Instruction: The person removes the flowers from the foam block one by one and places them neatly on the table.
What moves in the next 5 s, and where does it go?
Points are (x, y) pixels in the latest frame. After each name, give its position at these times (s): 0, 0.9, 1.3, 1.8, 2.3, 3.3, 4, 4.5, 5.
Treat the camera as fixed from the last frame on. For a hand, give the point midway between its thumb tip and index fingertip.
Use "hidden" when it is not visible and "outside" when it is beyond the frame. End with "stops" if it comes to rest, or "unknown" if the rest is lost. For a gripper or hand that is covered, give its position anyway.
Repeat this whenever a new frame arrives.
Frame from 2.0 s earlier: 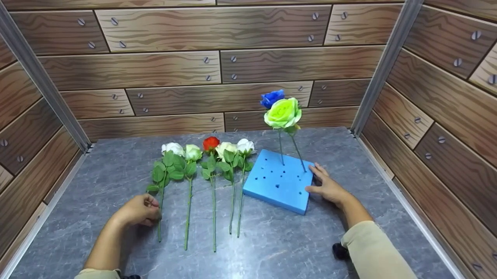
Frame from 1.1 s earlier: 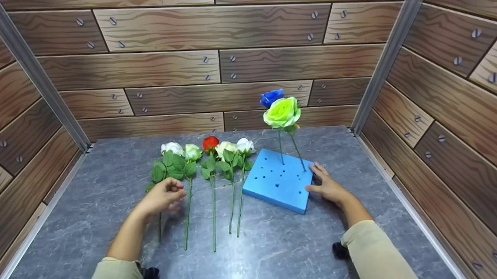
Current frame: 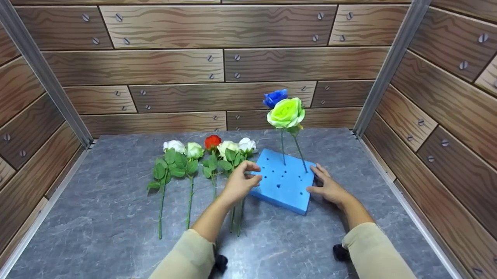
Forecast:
large lime-green rose: (288, 122) (288, 122) (288, 122) (288, 122) (286, 135) (284, 146) (281, 144) (279, 143) (275, 142)
left hand: (267, 176) (302, 172) (305, 171) (308, 168) (312, 168) (310, 167) stops

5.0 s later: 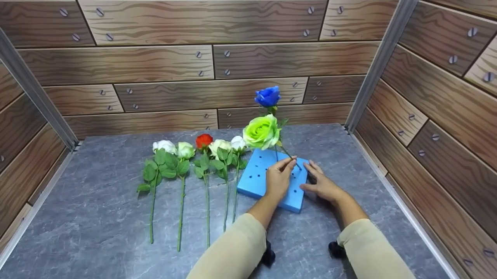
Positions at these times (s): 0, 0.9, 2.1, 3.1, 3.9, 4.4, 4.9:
large lime-green rose: (267, 139) (258, 110) (256, 90) (251, 87) (239, 88) (240, 89) (232, 91)
left hand: (302, 162) (302, 160) (288, 164) (274, 166) (260, 166) (258, 167) (251, 167)

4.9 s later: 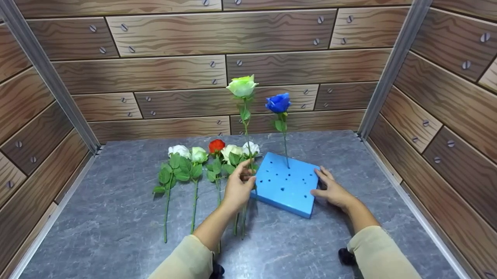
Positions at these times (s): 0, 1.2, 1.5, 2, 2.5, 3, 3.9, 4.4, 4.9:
large lime-green rose: (244, 98) (223, 100) (219, 102) (205, 103) (198, 105) (190, 107) (178, 118) (173, 128) (159, 138)
left hand: (261, 172) (243, 173) (235, 174) (223, 176) (213, 177) (202, 178) (184, 186) (175, 194) (163, 202)

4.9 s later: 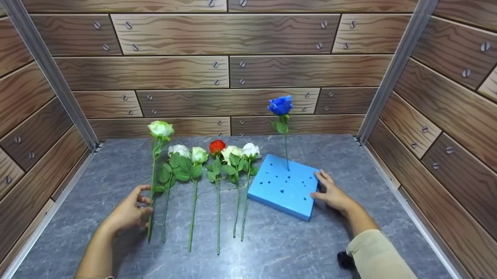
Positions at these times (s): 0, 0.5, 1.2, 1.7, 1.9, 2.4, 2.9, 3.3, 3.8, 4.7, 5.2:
large lime-green rose: (160, 137) (152, 147) (155, 157) stops
left hand: (163, 201) (155, 204) (152, 211) (154, 211) (153, 211) (158, 200) (166, 198) (172, 198) (191, 188) (252, 181) (265, 175)

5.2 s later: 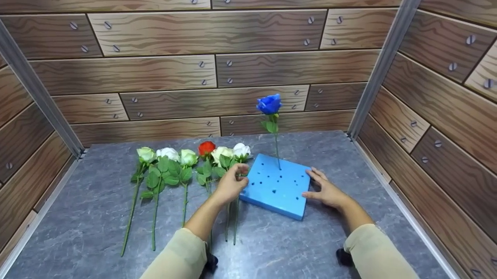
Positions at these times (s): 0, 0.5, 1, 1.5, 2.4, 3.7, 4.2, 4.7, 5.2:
blue rose: (271, 114) (271, 114) (271, 114) (271, 114) (268, 130) (268, 145) (257, 131) (254, 124) (253, 121)
left hand: (256, 176) (266, 169) (277, 169) (282, 165) (286, 166) (287, 163) (285, 162) stops

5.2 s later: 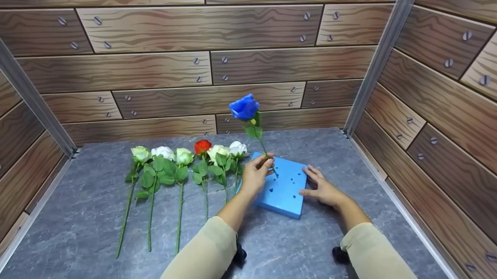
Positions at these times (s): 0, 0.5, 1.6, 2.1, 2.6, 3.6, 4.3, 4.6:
blue rose: (249, 119) (243, 113) (234, 116) (233, 118) (230, 120) (220, 126) (199, 128) (196, 131)
left hand: (279, 160) (274, 161) (260, 168) (255, 171) (247, 173) (231, 176) (209, 177) (204, 181)

